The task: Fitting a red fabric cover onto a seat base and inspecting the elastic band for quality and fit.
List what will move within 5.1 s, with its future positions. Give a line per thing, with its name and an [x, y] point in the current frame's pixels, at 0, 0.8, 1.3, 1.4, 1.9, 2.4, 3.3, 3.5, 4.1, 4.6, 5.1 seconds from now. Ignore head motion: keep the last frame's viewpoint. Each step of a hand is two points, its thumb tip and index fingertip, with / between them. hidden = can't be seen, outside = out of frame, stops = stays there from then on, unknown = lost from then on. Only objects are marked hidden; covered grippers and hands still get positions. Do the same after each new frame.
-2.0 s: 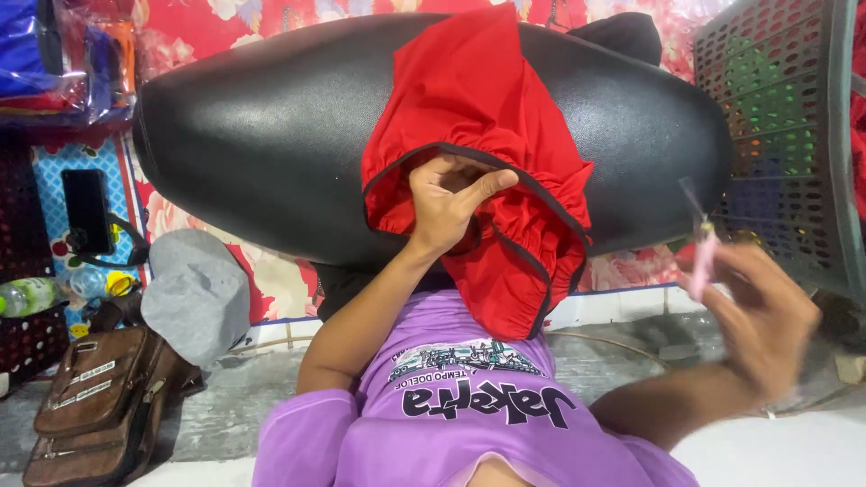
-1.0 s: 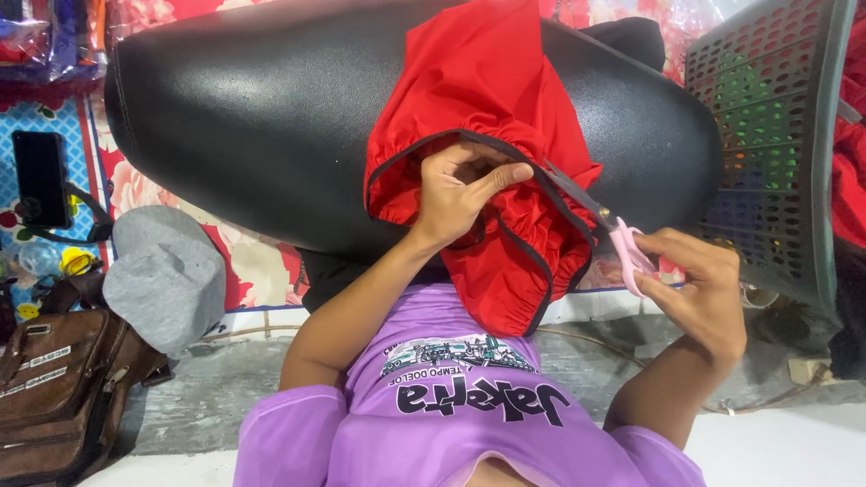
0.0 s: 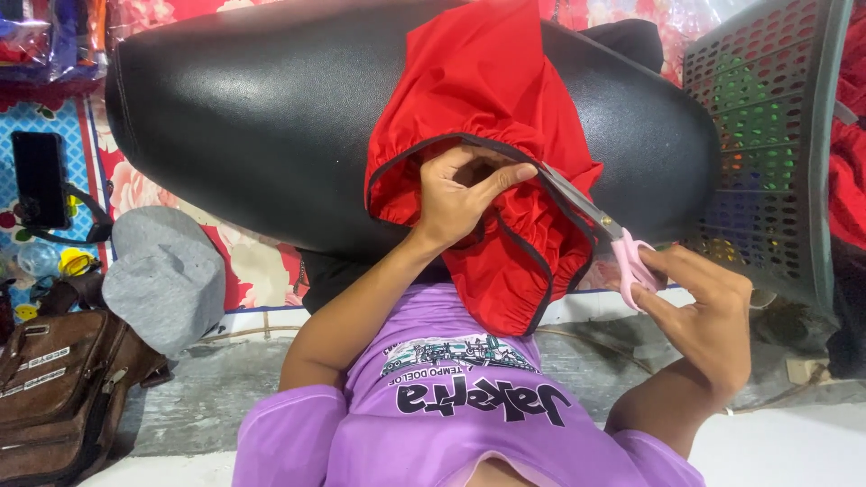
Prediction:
red fabric seat cover with black elastic: [487, 157] [487, 158] [486, 157] [487, 157] [484, 158] [498, 158] [548, 176] [537, 176] [547, 190] [508, 190] [502, 188]
pink-handled scissors: [616, 241] [611, 242] [611, 242] [611, 241] [758, 280] [672, 287] [629, 268] [633, 273] [633, 273] hidden hidden
left hand: [528, 173]/[519, 159] [526, 174]/[517, 160] [526, 175]/[516, 161] [526, 174]/[515, 160] [521, 172]/[513, 160] [506, 170]/[507, 155] [525, 168]/[528, 167] [509, 153]/[525, 151] [533, 181]/[548, 170] [488, 173]/[484, 187] [512, 153]/[522, 170]
right hand: [623, 280]/[640, 257] [621, 280]/[633, 256] [620, 277]/[630, 257] [621, 275]/[629, 256] [734, 309]/[744, 312] [673, 296]/[662, 299] [609, 269]/[607, 265] [625, 283]/[619, 268] [597, 194]/[600, 190] [571, 185]/[556, 205] [573, 179]/[583, 175]

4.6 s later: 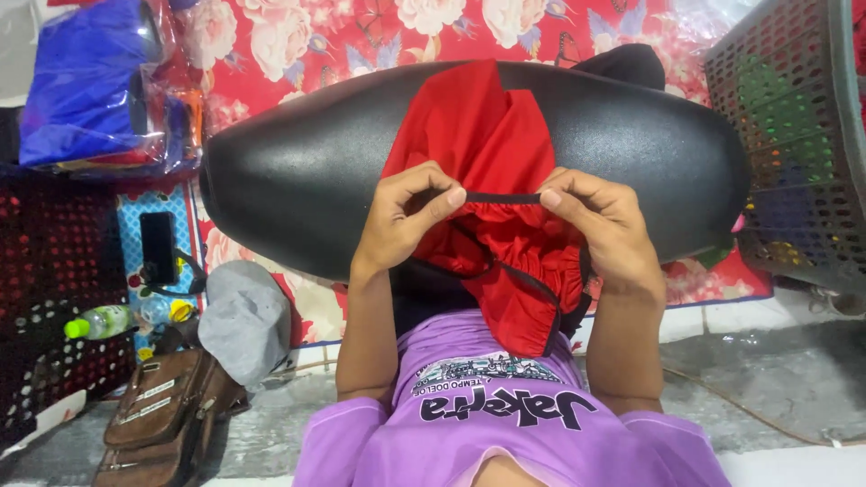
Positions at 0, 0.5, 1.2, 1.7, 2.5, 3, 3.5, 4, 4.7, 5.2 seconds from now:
red fabric seat cover with black elastic: [487, 206] [470, 202] [489, 198] [482, 202] [481, 202] [477, 201] [469, 200] [495, 199] [497, 195] [492, 200]
left hand: [464, 193]/[464, 205] [471, 172]/[478, 184] [436, 174]/[435, 179] [471, 189]/[480, 183] [474, 204]/[474, 200] [447, 197]/[469, 194] [501, 183]/[508, 198] [452, 179]/[448, 190] [459, 177]/[465, 176] [454, 187]/[456, 206]
right hand: [547, 195]/[537, 215] [537, 188]/[539, 183] [651, 163]/[644, 176] [581, 176]/[590, 163] [568, 191]/[563, 199] [609, 180]/[607, 195] [588, 185]/[586, 202] [660, 166]/[645, 189] [618, 169]/[619, 180] [605, 186]/[594, 204]

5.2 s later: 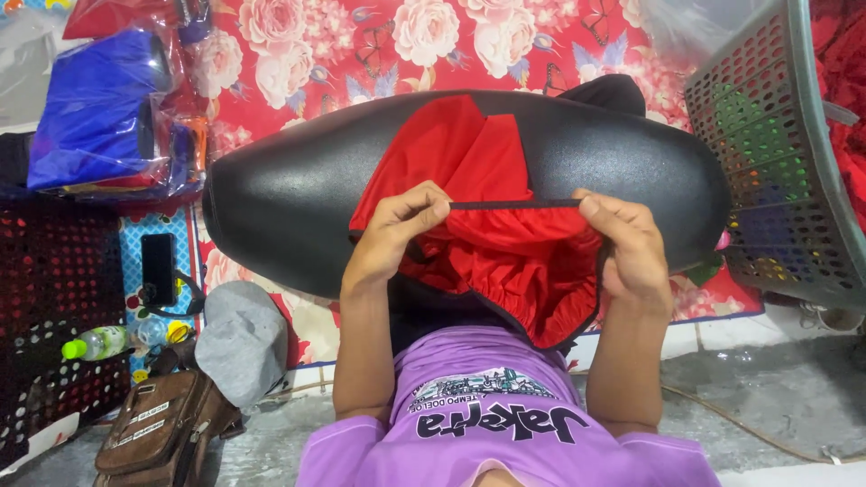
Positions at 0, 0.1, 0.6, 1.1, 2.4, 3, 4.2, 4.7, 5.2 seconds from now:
red fabric seat cover with black elastic: [484, 219] [485, 219] [487, 213] [493, 208] [485, 212] [482, 216] [501, 206] [498, 204] [486, 206]
left hand: [448, 207]/[450, 225] [445, 207]/[449, 226] [426, 200]/[440, 205] [522, 209]/[531, 220] [471, 221]/[475, 220] [476, 232]/[474, 216] [447, 204]/[446, 217] [427, 194]/[422, 203] [434, 202]/[436, 223]
right hand: [592, 205]/[582, 222] [591, 205]/[579, 221] [587, 195]/[589, 215] [587, 205]/[585, 231] [553, 222]/[542, 236] [545, 224]/[541, 223] [614, 198]/[611, 212] [635, 183]/[630, 195] [579, 210]/[576, 234]

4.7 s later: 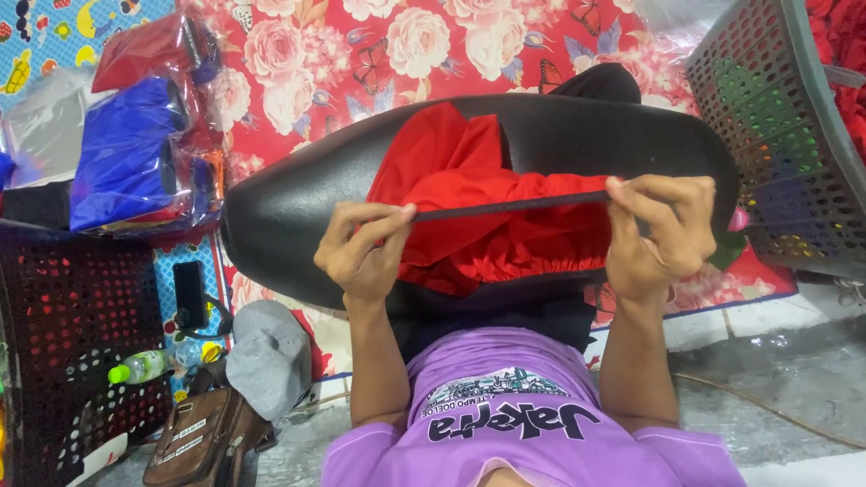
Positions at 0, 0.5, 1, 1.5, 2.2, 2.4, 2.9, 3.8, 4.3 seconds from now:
red fabric seat cover with black elastic: [480, 206] [473, 209] [461, 205] [462, 196] [475, 197] [477, 195] [469, 197] [461, 195] [462, 192]
left hand: [412, 203]/[406, 212] [422, 209]/[426, 229] [456, 225]/[442, 208] [472, 234]/[453, 202] [440, 204]/[435, 222] [405, 201]/[404, 218] [444, 205]/[450, 196] [403, 201]/[415, 205] [487, 209]/[488, 208]
right hand: [616, 171]/[610, 184] [567, 204]/[566, 227] [513, 232]/[530, 214] [573, 189]/[579, 223] [589, 181]/[583, 195] [604, 178]/[597, 189] [556, 188]/[554, 173] [548, 192]/[553, 189] [559, 194]/[567, 224]

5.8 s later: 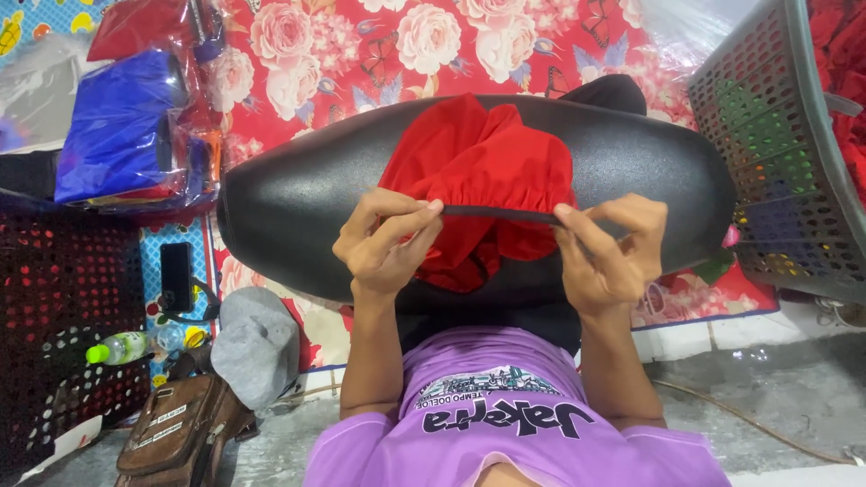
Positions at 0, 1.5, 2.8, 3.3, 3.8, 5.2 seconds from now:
red fabric seat cover with black elastic: [476, 187] [479, 191] [469, 185] [493, 183] [510, 219] [517, 218]
left hand: [443, 196]/[435, 211] [422, 184]/[424, 201] [482, 192]/[483, 202] [451, 213]/[445, 229] [432, 195]/[425, 211] [457, 206]/[458, 207]
right hand: [552, 205]/[562, 206] [584, 186]/[578, 207] [559, 203]/[553, 222] [610, 206]/[602, 217] [580, 179]/[583, 195] [531, 215]/[545, 214]

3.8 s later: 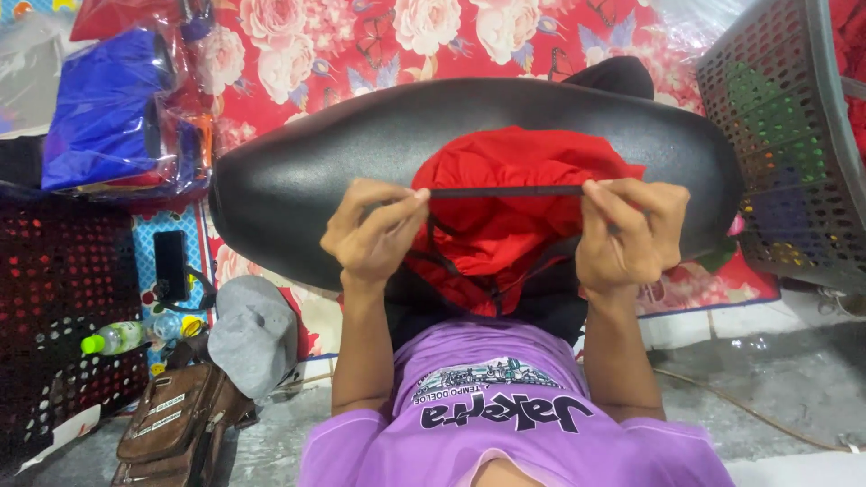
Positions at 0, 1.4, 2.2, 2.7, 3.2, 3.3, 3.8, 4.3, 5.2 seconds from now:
red fabric seat cover with black elastic: [511, 210] [519, 208] [532, 191] [535, 171] [507, 182] [506, 183] [497, 194] [486, 190] [498, 185]
left hand: [430, 184]/[423, 202] [457, 196]/[457, 197] [488, 168]/[486, 183] [455, 209]/[459, 221] [396, 171]/[399, 185] [407, 172]/[407, 185] [406, 174]/[412, 194] [389, 187]/[419, 194] [435, 165]/[434, 172]
right hand: [586, 168]/[589, 184] [533, 205]/[548, 204] [538, 223]/[570, 224] [625, 224]/[618, 236] [611, 173]/[607, 189] [591, 176]/[589, 191] [564, 186]/[559, 184] [570, 188]/[570, 198] [640, 169]/[623, 180]

